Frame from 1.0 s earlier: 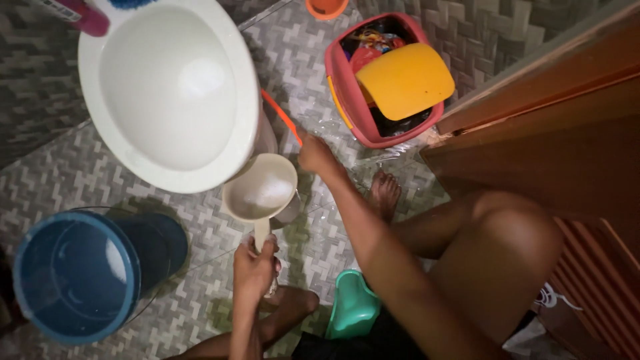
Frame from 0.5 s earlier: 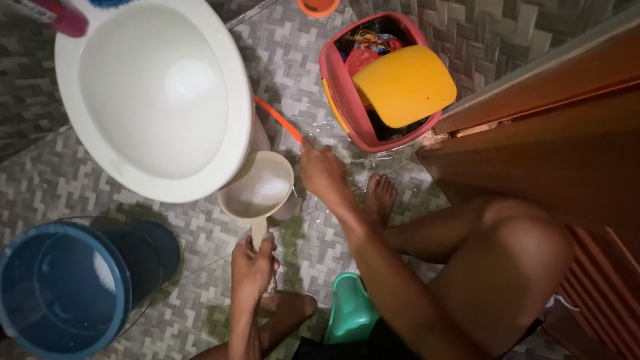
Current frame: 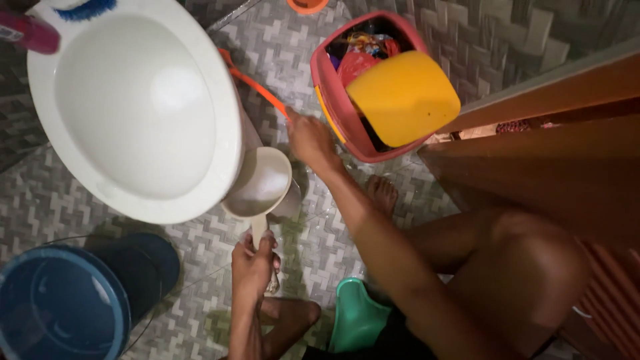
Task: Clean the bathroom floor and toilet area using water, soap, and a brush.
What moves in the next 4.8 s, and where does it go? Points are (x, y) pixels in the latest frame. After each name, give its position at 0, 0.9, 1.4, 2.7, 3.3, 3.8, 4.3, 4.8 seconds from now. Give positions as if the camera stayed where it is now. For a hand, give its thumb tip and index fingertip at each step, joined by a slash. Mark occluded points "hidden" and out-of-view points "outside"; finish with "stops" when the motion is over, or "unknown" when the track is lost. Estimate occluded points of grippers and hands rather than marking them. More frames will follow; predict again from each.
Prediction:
orange long-handled brush: (260, 90) (277, 96) (269, 86) (292, 180) (259, 183) (252, 181) (251, 175) (251, 175)
beige water dipper: (259, 186) (277, 177) (273, 182) (258, 204) (247, 217) (244, 212) (284, 200) (299, 185)
red trash bin with yellow lid: (379, 87) (379, 87) (379, 87) (379, 87) (379, 87) (379, 87) (379, 87) (342, 119)
left hand: (271, 233)/(272, 239) (276, 221)/(279, 227) (275, 224)/(278, 232) (271, 249)/(271, 251) (262, 261)/(264, 262) (261, 258)/(261, 261) (301, 250)/(302, 264) (313, 235)/(312, 238)
right hand: (290, 123)/(289, 106) (302, 125)/(297, 102) (296, 133)/(295, 110) (334, 212)/(338, 183) (325, 179)/(324, 151) (312, 176)/(315, 150) (346, 196)/(347, 190) (408, 113)/(414, 118)

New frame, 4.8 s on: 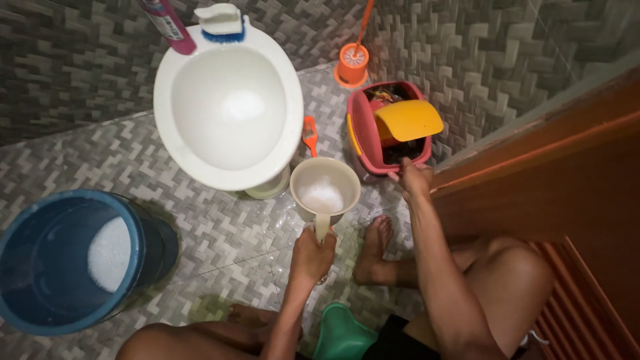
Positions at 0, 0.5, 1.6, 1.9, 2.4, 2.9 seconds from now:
orange long-handled brush: (313, 150) (313, 150) (322, 165) (336, 160) (389, 139) (394, 181)
beige water dipper: (325, 190) (345, 166) (304, 200) (313, 193) (337, 189) (335, 189)
red trash bin with yellow lid: (390, 128) (353, 68) (317, 56) stops
left hand: (332, 232)/(327, 238) (348, 210)/(340, 213) (309, 241)/(301, 243) (318, 237)/(312, 238) (332, 234)/(326, 234) (335, 232)/(326, 234)
right hand: (406, 157)/(410, 162) (371, 100)/(390, 95) (337, 213)/(342, 207) (364, 198)/(369, 184) (407, 167)/(412, 161) (410, 220)/(413, 207)

